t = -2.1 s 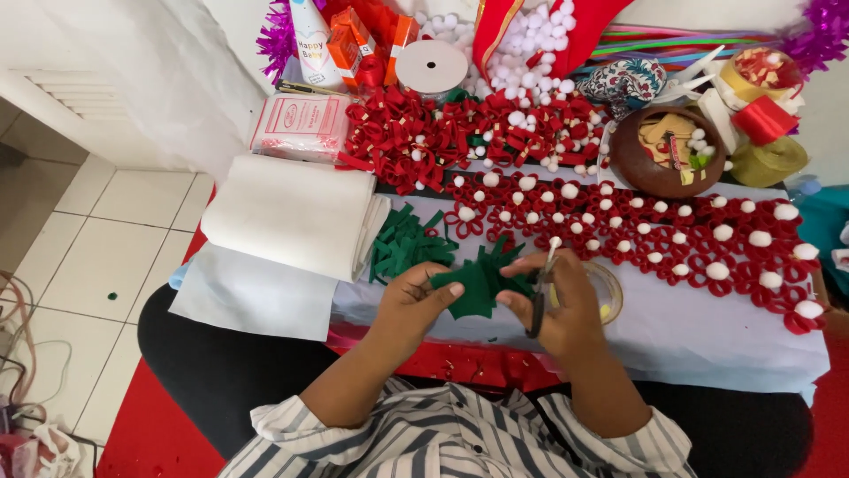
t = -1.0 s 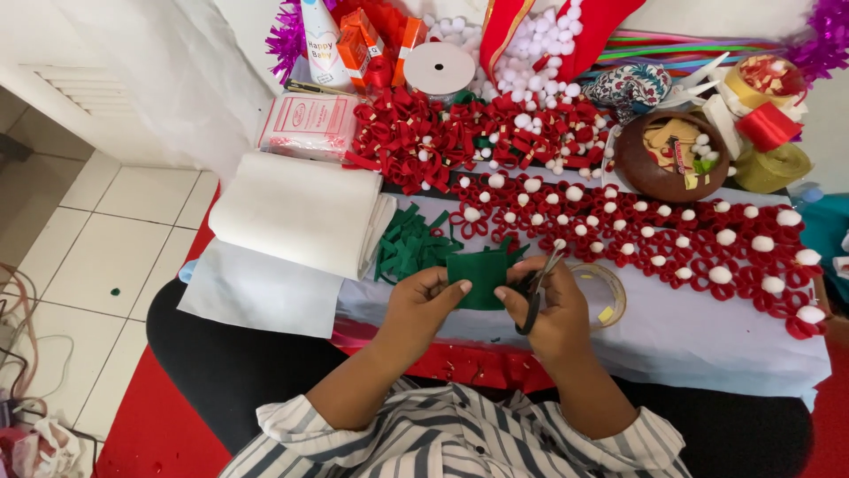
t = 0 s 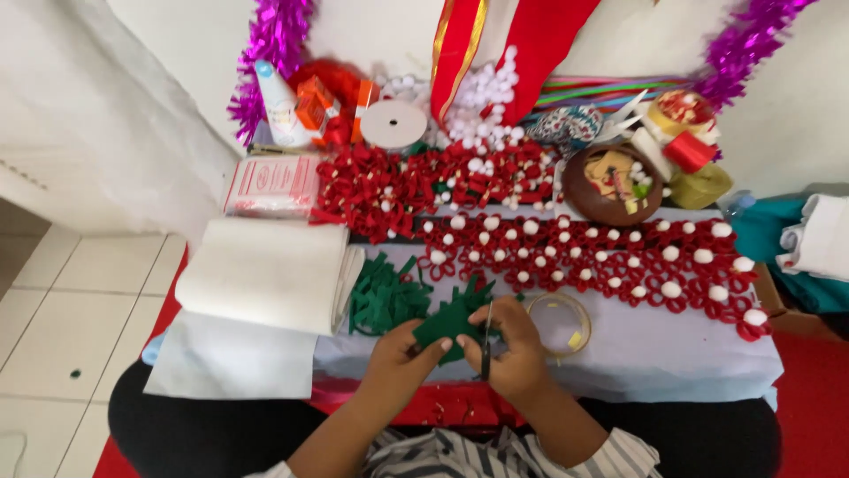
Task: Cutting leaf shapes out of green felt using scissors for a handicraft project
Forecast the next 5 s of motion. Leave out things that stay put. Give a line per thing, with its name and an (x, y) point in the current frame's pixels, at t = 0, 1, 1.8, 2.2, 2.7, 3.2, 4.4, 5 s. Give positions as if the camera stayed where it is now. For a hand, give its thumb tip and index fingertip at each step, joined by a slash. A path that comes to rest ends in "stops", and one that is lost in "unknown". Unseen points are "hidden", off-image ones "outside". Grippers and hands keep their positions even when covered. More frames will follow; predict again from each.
black-handled scissors: (487, 339) (501, 317) (498, 326) (506, 326) (506, 326) (505, 326) (487, 330) (474, 400)
green felt piece: (448, 328) (437, 324) (433, 333) (443, 338) (444, 346) (450, 345) (445, 347) (426, 289)
left hand: (443, 348)/(444, 349) (439, 336)/(440, 328) (426, 330)/(430, 343) (428, 335)/(432, 334) (435, 340)/(440, 335) (436, 340)/(445, 340) (431, 368)/(450, 344) (421, 305)/(432, 289)
right hand: (465, 344)/(475, 321) (463, 330)/(479, 311) (464, 334)/(482, 321) (472, 330)/(490, 317) (469, 333)/(486, 318) (471, 331)/(487, 315) (459, 344)/(469, 319) (444, 409)/(456, 389)

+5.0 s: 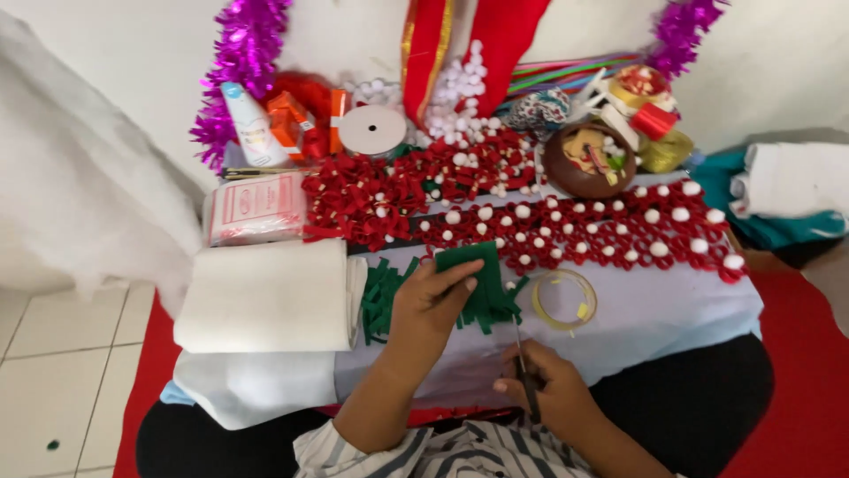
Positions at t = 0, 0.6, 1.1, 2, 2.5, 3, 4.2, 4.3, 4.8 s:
black-handled scissors: (525, 372) (501, 373) (508, 364) (510, 369) (509, 368) (509, 368) (512, 358) (513, 357) (520, 354)
green felt piece: (474, 270) (478, 296) (486, 302) (489, 308) (491, 307) (490, 305) (493, 313) (493, 314) (498, 323)
left hand: (471, 286)/(480, 268) (483, 326)/(485, 281) (486, 332)/(491, 287) (491, 336)/(494, 292) (494, 334)/(496, 292) (493, 333)/(495, 291) (502, 337)/(500, 292) (502, 336)/(500, 292) (508, 346)/(509, 301)
right hand: (499, 387)/(504, 365) (477, 388)/(486, 374) (481, 378)/(489, 374) (487, 384)/(492, 378) (484, 385)/(495, 379) (486, 383)/(493, 379) (487, 364)/(497, 368) (486, 363)/(497, 368) (488, 351)/(497, 367)

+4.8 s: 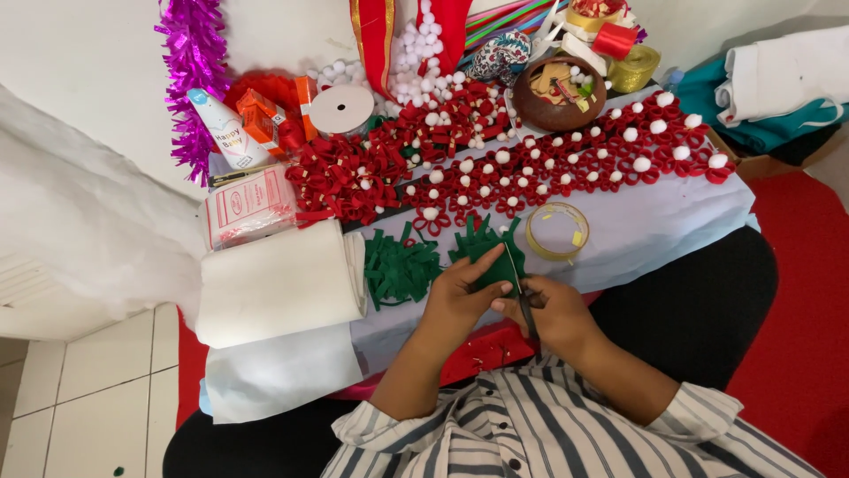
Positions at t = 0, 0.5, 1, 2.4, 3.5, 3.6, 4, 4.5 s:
black-handled scissors: (521, 293) (520, 289) (522, 289) (435, 299) (401, 290) (401, 288) (437, 321) (522, 282)
green felt piece: (494, 267) (495, 265) (496, 267) (399, 283) (366, 283) (365, 281) (354, 273) (456, 284)
left hand: (508, 286)/(500, 243) (507, 286)/(498, 241) (510, 288)/(500, 242) (415, 304)/(397, 259) (386, 296)/(365, 255) (385, 296)/(364, 255) (366, 286)/(354, 252) (472, 298)/(450, 242)
right hand: (490, 296)/(503, 311) (493, 297)/(504, 307) (495, 296)/(511, 312) (428, 318)/(433, 317) (390, 311)/(393, 307) (389, 309)/(393, 304) (426, 344)/(426, 336) (495, 298)/(494, 281)

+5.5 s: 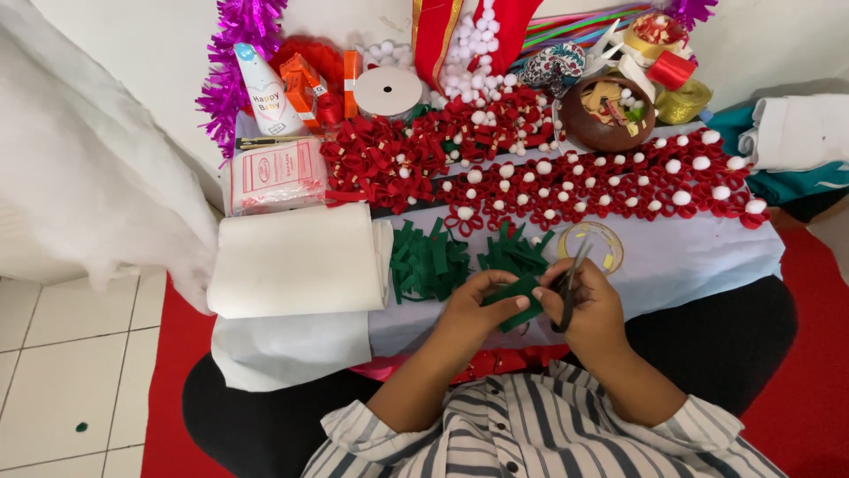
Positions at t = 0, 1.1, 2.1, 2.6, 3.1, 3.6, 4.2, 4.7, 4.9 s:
black-handled scissors: (569, 283) (520, 318) (519, 311) (522, 299) (524, 297) (524, 333) (520, 321) (518, 315) (517, 312)
green felt piece: (515, 301) (483, 269) (484, 271) (489, 275) (490, 274) (464, 263) (482, 273) stops
left hand: (532, 302)/(522, 284) (503, 278)/(496, 255) (504, 278)/(494, 251) (510, 286)/(502, 258) (509, 284)/(500, 256) (478, 272)/(472, 245) (500, 284)/(490, 252) (501, 280)/(488, 249) (499, 277)/(486, 244)
right hand: (537, 290)/(548, 278) (496, 329)/(512, 324) (497, 321)/(511, 324) (489, 311)/(507, 312) (496, 303)/(509, 311) (499, 338)/(507, 327) (496, 328)/(513, 327) stops

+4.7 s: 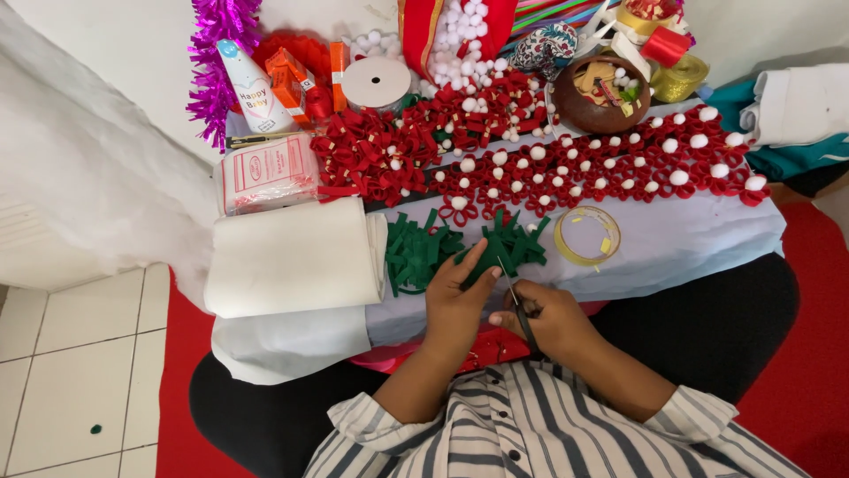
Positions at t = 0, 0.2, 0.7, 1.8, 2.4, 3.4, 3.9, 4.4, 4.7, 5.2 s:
black-handled scissors: (516, 304) (515, 302) (514, 298) (517, 288) (520, 284) (538, 324) (526, 322) (517, 303) stops
right hand: (495, 313)/(510, 314) (494, 313)/(511, 316) (492, 309)/(506, 309) (498, 299)/(511, 296) (505, 296)/(507, 296) (539, 338)/(522, 306) (515, 328)/(513, 300) (509, 318)/(509, 294) stops

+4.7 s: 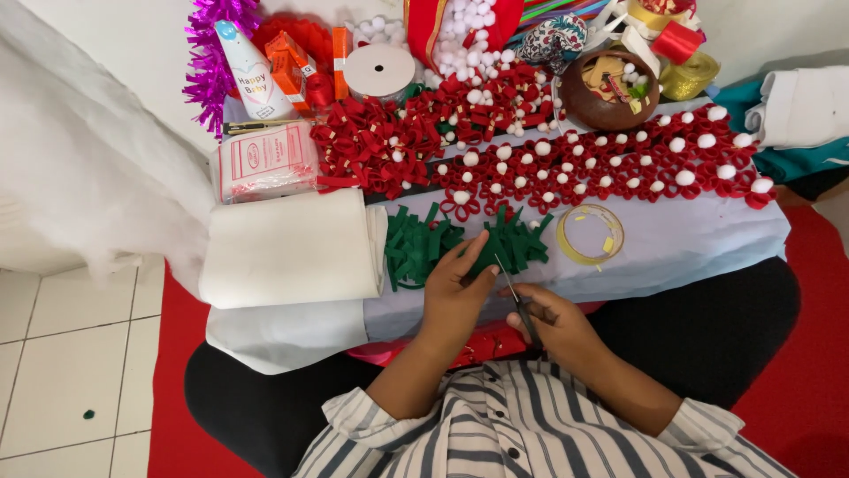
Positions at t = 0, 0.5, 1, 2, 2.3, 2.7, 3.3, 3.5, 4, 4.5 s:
black-handled scissors: (516, 300) (515, 299) (521, 294) (528, 286) (526, 308) (524, 300) (522, 296) (523, 296) (521, 285) (524, 298)
left hand: (494, 269)/(482, 228) (495, 270)/(484, 229) (508, 279)/(500, 236) (485, 269)/(493, 252) (478, 261)/(481, 240) (491, 266)/(485, 241) (492, 266)/(484, 238) (495, 269)/(488, 241) (498, 274)/(494, 246) (491, 266)/(485, 236)
right hand: (510, 317)/(508, 291) (507, 316)/(505, 291) (512, 309)/(513, 283) (516, 298)/(514, 281) (517, 318)/(513, 295) (515, 312)/(510, 291) (514, 315)/(510, 295) (517, 311)/(510, 293) (512, 297)/(512, 282) (517, 311)/(512, 292)

